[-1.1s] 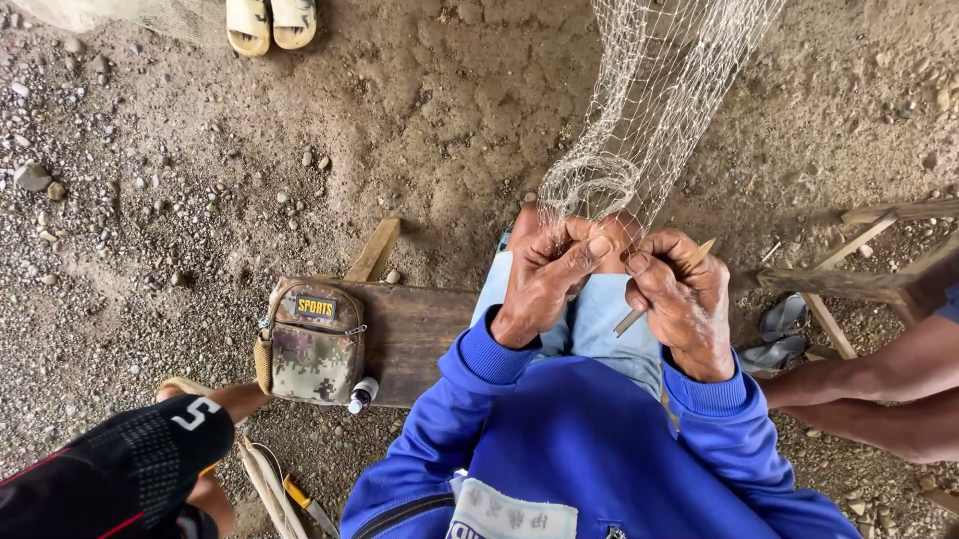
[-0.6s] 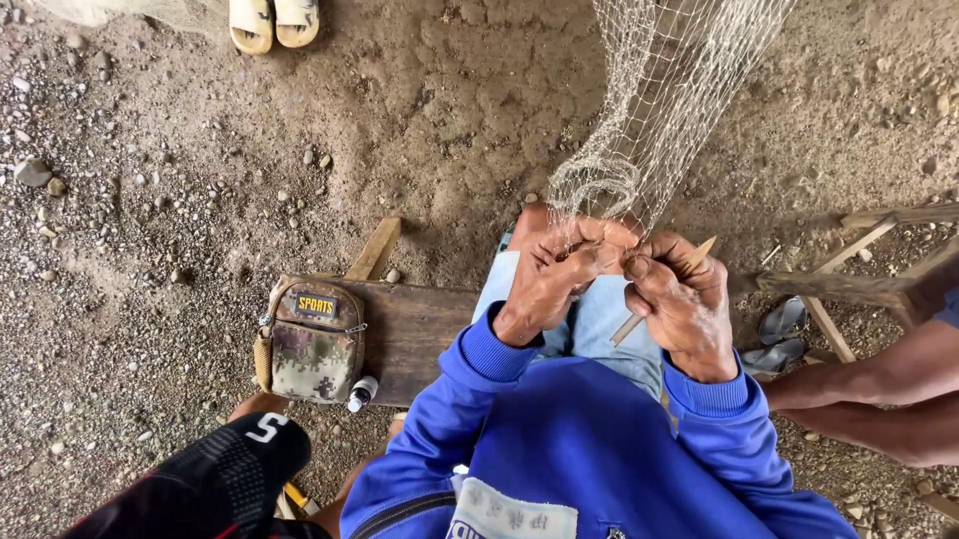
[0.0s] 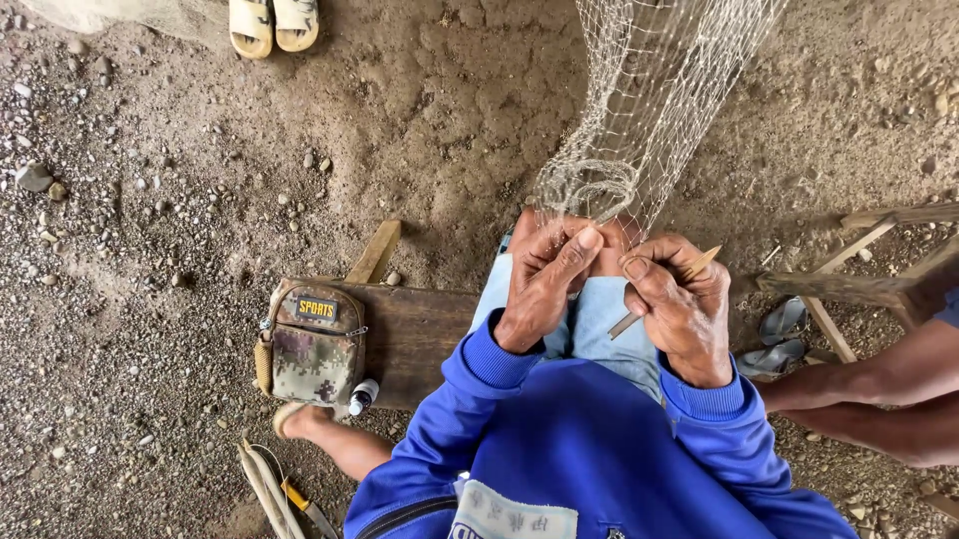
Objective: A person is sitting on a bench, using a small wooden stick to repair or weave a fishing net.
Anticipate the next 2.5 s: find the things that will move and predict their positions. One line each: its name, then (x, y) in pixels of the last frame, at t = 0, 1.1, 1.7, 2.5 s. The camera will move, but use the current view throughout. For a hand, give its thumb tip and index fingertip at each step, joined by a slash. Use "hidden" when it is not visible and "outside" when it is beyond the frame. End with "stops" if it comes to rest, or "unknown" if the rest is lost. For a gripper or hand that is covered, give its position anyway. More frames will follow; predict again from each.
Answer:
small wooden netting stick: (667, 290) (666, 285) (714, 305) hidden
left hand: (590, 228)/(604, 232) (587, 225)/(601, 238) (587, 246)/(602, 248) (598, 258)/(613, 254)
right hand: (630, 264)/(632, 267) (631, 249)/(629, 257) (712, 322)/(678, 298) (597, 378)/(577, 399)

